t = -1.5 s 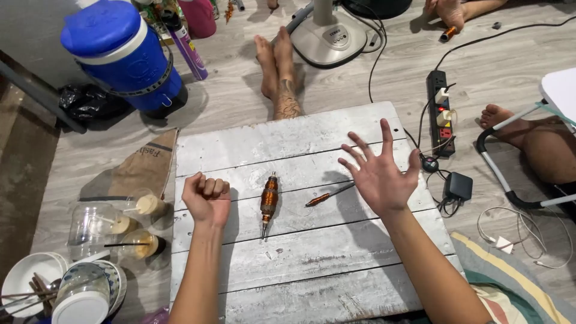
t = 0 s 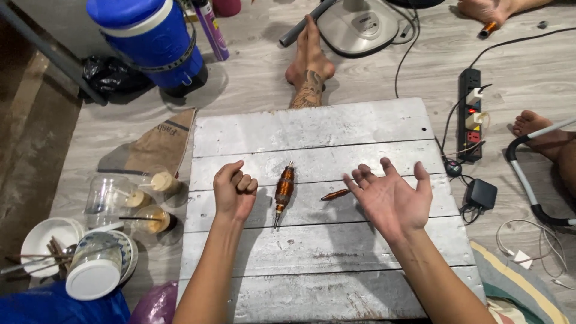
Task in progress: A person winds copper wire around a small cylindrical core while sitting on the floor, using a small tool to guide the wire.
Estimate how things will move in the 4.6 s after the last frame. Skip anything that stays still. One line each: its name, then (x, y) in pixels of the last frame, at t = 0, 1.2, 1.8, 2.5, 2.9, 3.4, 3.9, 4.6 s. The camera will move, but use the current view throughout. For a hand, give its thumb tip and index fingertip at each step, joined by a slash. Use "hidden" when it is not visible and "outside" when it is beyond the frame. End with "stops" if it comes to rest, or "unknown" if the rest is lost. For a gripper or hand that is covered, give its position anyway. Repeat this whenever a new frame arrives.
left hand: (241, 162)/(225, 183) (247, 166)/(227, 185) (245, 165)/(227, 183) (277, 179)/(269, 187) (255, 189)/(245, 169) (178, 124)/(197, 102) (272, 126)/(247, 137) (288, 91)/(283, 106)
right hand: (422, 161)/(388, 161) (363, 181)/(386, 196) (370, 178)/(394, 191) (326, 203)/(347, 219) (345, 204)/(305, 209) (414, 100)/(380, 82) (327, 152)/(356, 133) (312, 108)/(329, 126)

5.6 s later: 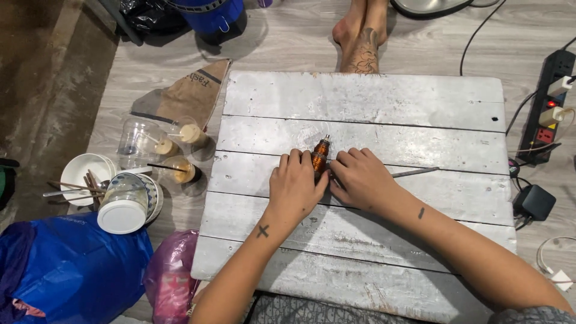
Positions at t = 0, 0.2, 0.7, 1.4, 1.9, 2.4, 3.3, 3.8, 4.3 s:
thick spool of copper wire on a metal shaft: (318, 164) (317, 160) (317, 157) (321, 153) (333, 159) (322, 149) (338, 165) (366, 183) (333, 164)
left hand: (323, 175)/(306, 157) (319, 173)/(305, 161) (321, 166)/(309, 149) (325, 162)/(321, 138) (330, 171)/(334, 146) (325, 161)/(323, 135) (326, 168)/(338, 148) (356, 170)/(365, 161) (338, 172)/(337, 146)
right hand: (332, 179)/(337, 171) (335, 175)/(338, 172) (335, 178)/(336, 178) (347, 170)/(349, 164) (363, 145)/(351, 139) (357, 154)/(356, 152) (359, 161)/(345, 156) (366, 140)/(361, 137) (357, 151)/(355, 151)

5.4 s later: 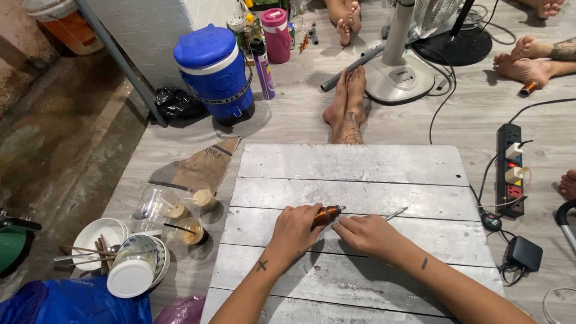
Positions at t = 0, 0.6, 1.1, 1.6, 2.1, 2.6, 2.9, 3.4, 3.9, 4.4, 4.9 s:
thick spool of copper wire on a metal shaft: (320, 217) (342, 233) (336, 222) (316, 204) (341, 229) (348, 235) (325, 214) (291, 190) (235, 169) (199, 167) (237, 169)
thin metal rod with copper-wound end: (389, 218) (389, 218) (389, 218) (389, 218) (389, 218) (389, 218) (389, 218) (350, 207) (373, 183) (392, 176) (399, 193)
left hand: (321, 227)/(321, 205) (327, 233)/(349, 207) (329, 226)/(335, 206) (314, 214)/(313, 191) (334, 228)/(345, 201) (340, 230)/(350, 219) (331, 220)/(328, 197) (303, 199)/(292, 179) (247, 170)/(246, 164) (203, 166)/(204, 162) (249, 173)/(239, 160)
right hand: (342, 228)/(340, 230) (352, 221)/(350, 216) (342, 217)/(333, 218) (338, 239)/(338, 238) (352, 229)/(350, 216) (352, 212)/(343, 210) (349, 211)/(339, 216) (360, 212)/(346, 207) (367, 186)/(360, 180) (391, 178)/(382, 167) (397, 195)/(391, 184)

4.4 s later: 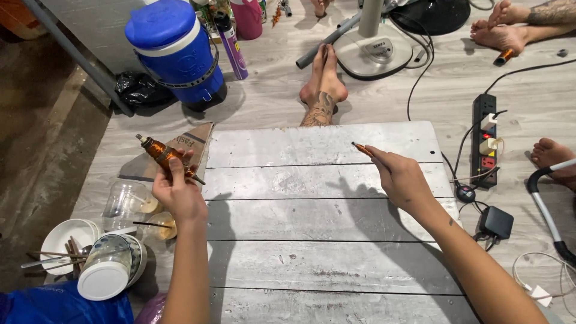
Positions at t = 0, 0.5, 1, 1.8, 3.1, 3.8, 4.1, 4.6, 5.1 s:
thick spool of copper wire on a metal shaft: (167, 158) (209, 158) (298, 181) (306, 196) (331, 205) (317, 190) (335, 215) (304, 187) (333, 218)
thin metal rod with copper-wound end: (374, 157) (383, 174) (339, 236) stops
left hand: (171, 157)/(173, 152) (223, 161)/(211, 148) (308, 192)/(305, 171) (311, 211)/(306, 189) (320, 192)/(332, 176) (308, 188)/(320, 167) (328, 209)/(335, 198) (299, 193)/(305, 174) (328, 215)/(337, 205)
right hand: (374, 157)/(365, 146) (382, 173)/(376, 162) (317, 202)/(305, 201) (339, 204)/(325, 206) (341, 176)/(333, 179) (342, 207)/(332, 209) (345, 184)/(336, 183) (334, 209)/(324, 204) (345, 192)/(335, 187)

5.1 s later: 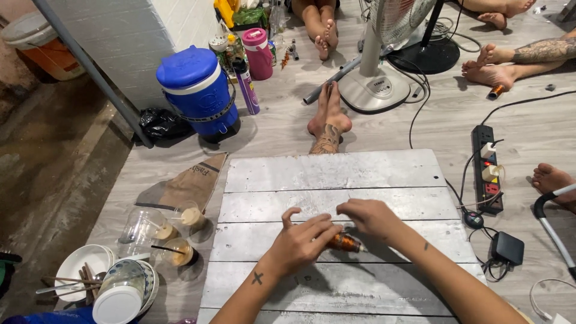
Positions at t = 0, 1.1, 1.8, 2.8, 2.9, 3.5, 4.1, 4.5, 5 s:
thick spool of copper wire on a metal shaft: (338, 241) (321, 223) (339, 247) (338, 244) (330, 235) (330, 238) (309, 217) (337, 246) (320, 232)
left hand: (334, 239)/(342, 228) (318, 223)/(319, 210) (334, 240)/(338, 235) (333, 237)/(335, 231) (328, 233)/(330, 220) (325, 227)/(328, 226) (304, 217)/(308, 204) (329, 236)/(337, 234) (315, 225)/(321, 221)
right hand: (349, 217)/(339, 212) (329, 238)/(323, 234) (354, 213)/(344, 215) (349, 209)/(340, 209) (337, 231)/(328, 221) (355, 213)/(338, 213) (328, 264)/(322, 262) (353, 213)/(343, 212) (339, 256)/(336, 258)

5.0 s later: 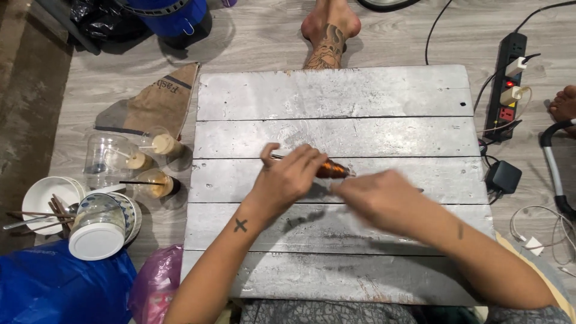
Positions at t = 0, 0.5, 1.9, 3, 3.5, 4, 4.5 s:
thick spool of copper wire on a metal shaft: (323, 168) (312, 159) (332, 177) (331, 175) (299, 145) (320, 165) (322, 166)
left hand: (317, 160)/(325, 156) (300, 154)/(314, 143) (322, 168)/(332, 164) (310, 170)/(332, 160) (300, 156)/(300, 132) (296, 167)/(317, 153) (307, 171)/(327, 154)
right hand: (343, 195)/(339, 195) (326, 195)/(323, 198) (360, 150)/(351, 149) (341, 171)/(331, 161) (334, 192)/(328, 193) (345, 150)/(337, 151) (331, 169)/(327, 160)

